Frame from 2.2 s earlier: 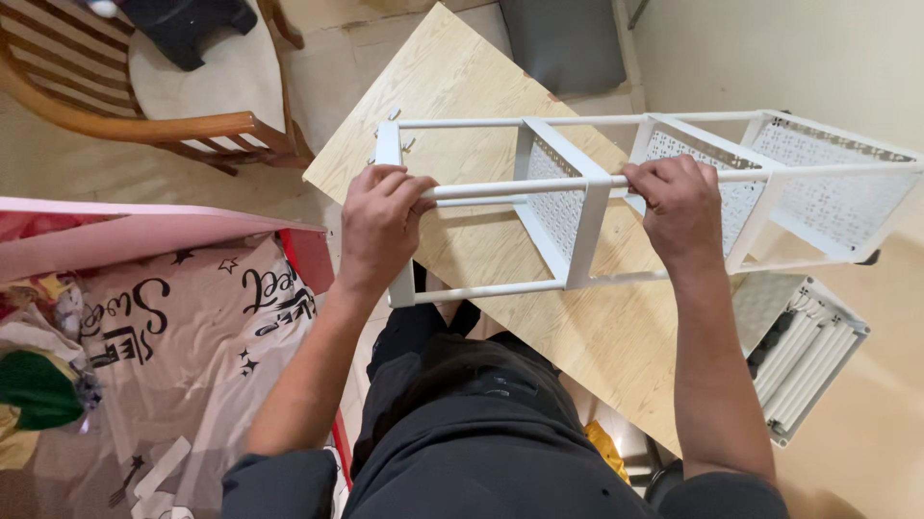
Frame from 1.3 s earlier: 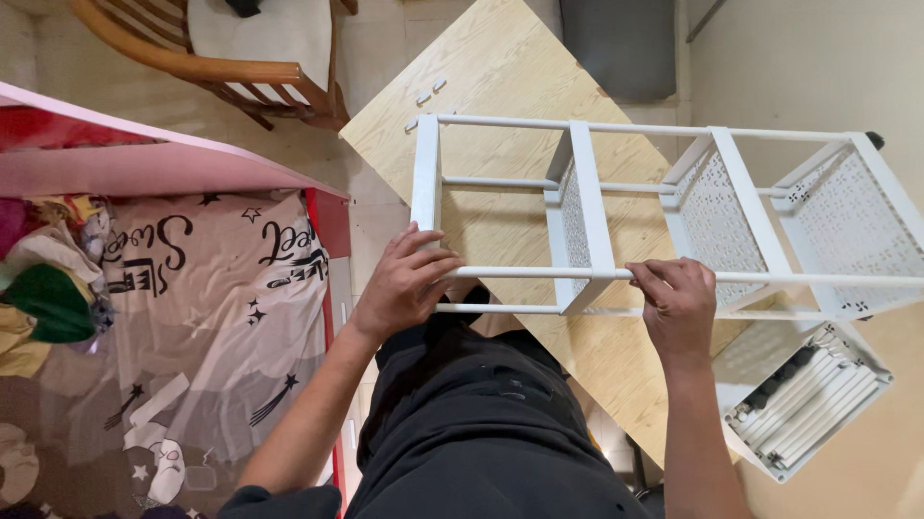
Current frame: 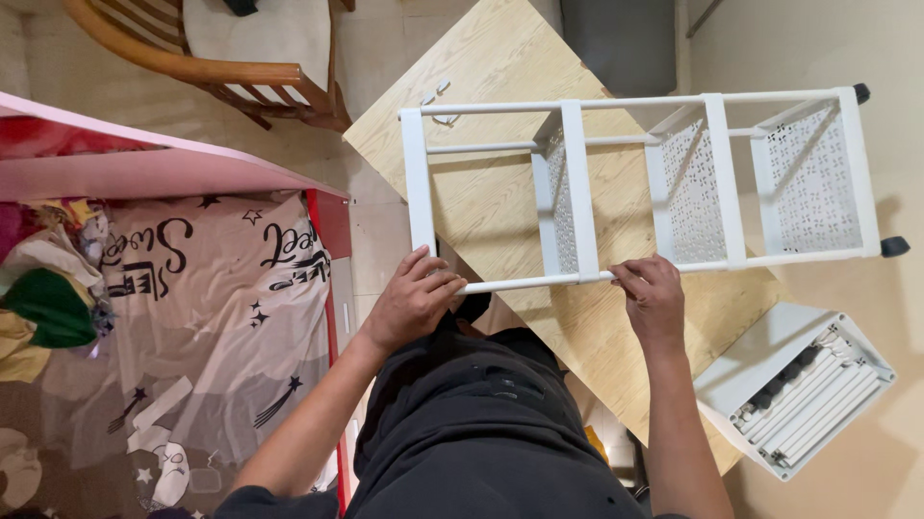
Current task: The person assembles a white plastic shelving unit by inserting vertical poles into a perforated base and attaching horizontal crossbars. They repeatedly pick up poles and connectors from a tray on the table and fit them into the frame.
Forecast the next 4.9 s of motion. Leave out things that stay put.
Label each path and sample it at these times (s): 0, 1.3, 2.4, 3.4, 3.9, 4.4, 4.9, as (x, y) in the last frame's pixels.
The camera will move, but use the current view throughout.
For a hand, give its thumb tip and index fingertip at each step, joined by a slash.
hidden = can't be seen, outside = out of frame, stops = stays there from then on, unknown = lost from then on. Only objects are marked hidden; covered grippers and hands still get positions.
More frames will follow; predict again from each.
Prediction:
white plastic shelving unit: (635, 190) (637, 201) (629, 177) (630, 182) (635, 188) (637, 184) (662, 193)
left hand: (453, 298)/(462, 283) (427, 183)/(404, 146) (429, 181)/(415, 145) (432, 167)/(435, 156) (432, 172)/(436, 161) (430, 163)/(428, 147) (435, 184)/(402, 144)
right hand: (616, 279)/(613, 268) (492, 160)/(483, 136) (459, 150)/(454, 131) (468, 150)/(468, 140) (468, 153)/(468, 145) (464, 153)/(462, 138) (536, 208)/(538, 183)

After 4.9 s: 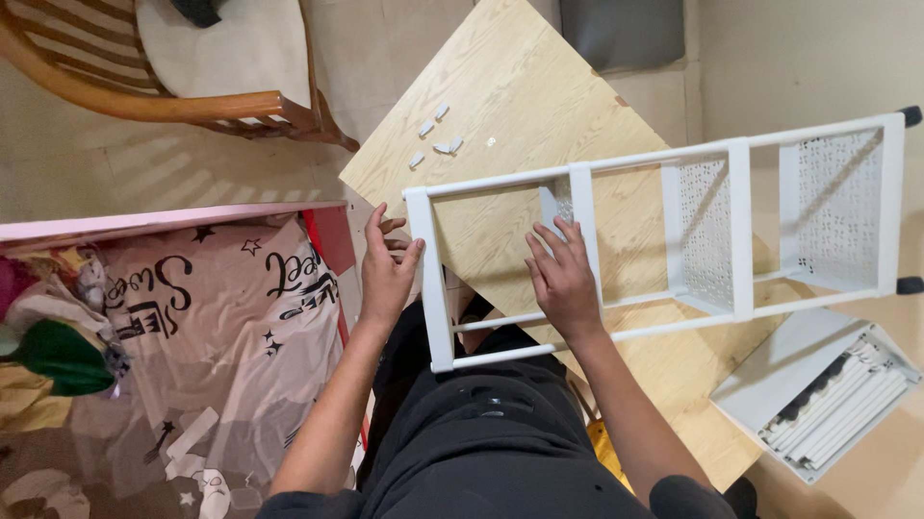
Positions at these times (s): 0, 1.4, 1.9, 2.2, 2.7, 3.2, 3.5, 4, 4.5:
white plastic shelving unit: (657, 245) (627, 245) (631, 245) (633, 243) (643, 247) (631, 248) (631, 249) (649, 233) (649, 233)
left hand: (421, 243)/(381, 204) (473, 180)/(492, 159) (466, 205)/(489, 184) (462, 269)/(475, 241) (483, 318)/(491, 288) (490, 341)/(492, 311) (491, 342)/(498, 309) (514, 347)/(515, 303) (506, 341)/(507, 300)
right hand: (528, 262)/(528, 238) (525, 319)/(580, 331) (555, 347)/(608, 346) (591, 363)/(633, 355) (629, 371)/(667, 359) (632, 376)/(668, 360) (622, 388)/(659, 370) (609, 388)/(652, 378) (611, 395)/(651, 385)

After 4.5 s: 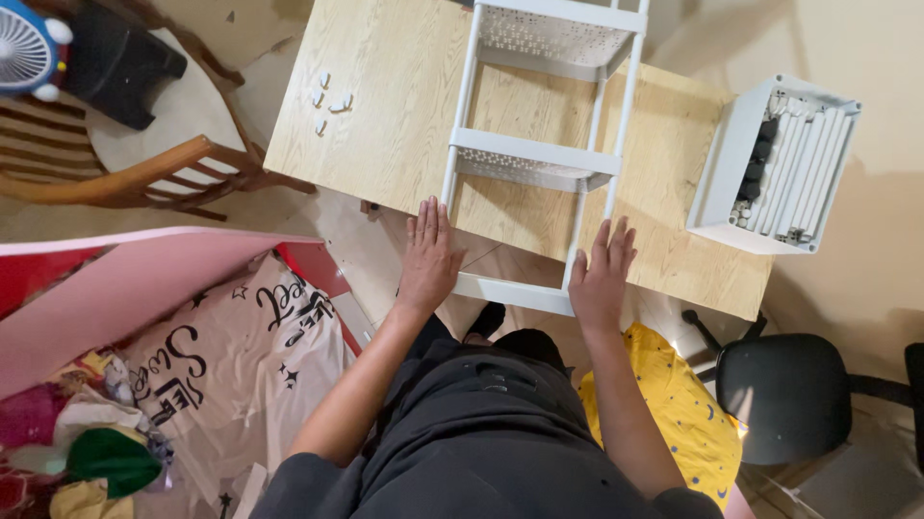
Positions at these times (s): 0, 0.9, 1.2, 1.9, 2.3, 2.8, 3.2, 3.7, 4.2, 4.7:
small white plastic hook: (336, 110) (336, 110) (336, 110) (336, 110) (336, 110) hidden hidden hidden (315, 100) (330, 93)
small white plastic hook: (348, 102) (348, 102) (348, 102) (348, 102) (348, 102) (351, 114) (354, 117) (356, 121) (349, 98) (385, 107)
left hand: (459, 249)/(440, 209) (434, 237)/(411, 197) (385, 201)/(366, 159) (293, 122)/(296, 99) (313, 112)/(312, 96) (310, 111)/(321, 109) (316, 116)/(313, 98) (316, 116)/(317, 102) (309, 108)/(312, 80) (332, 105)/(329, 69)
right hand: (582, 254)/(608, 223) (552, 247)/(578, 214) (459, 192)/(471, 156) (343, 117)/(346, 99) (349, 110)/(337, 84) (342, 113)/(345, 102) (347, 122)/(357, 97) (341, 123)/(357, 103) (335, 98)/(348, 78) (371, 112)/(383, 78)

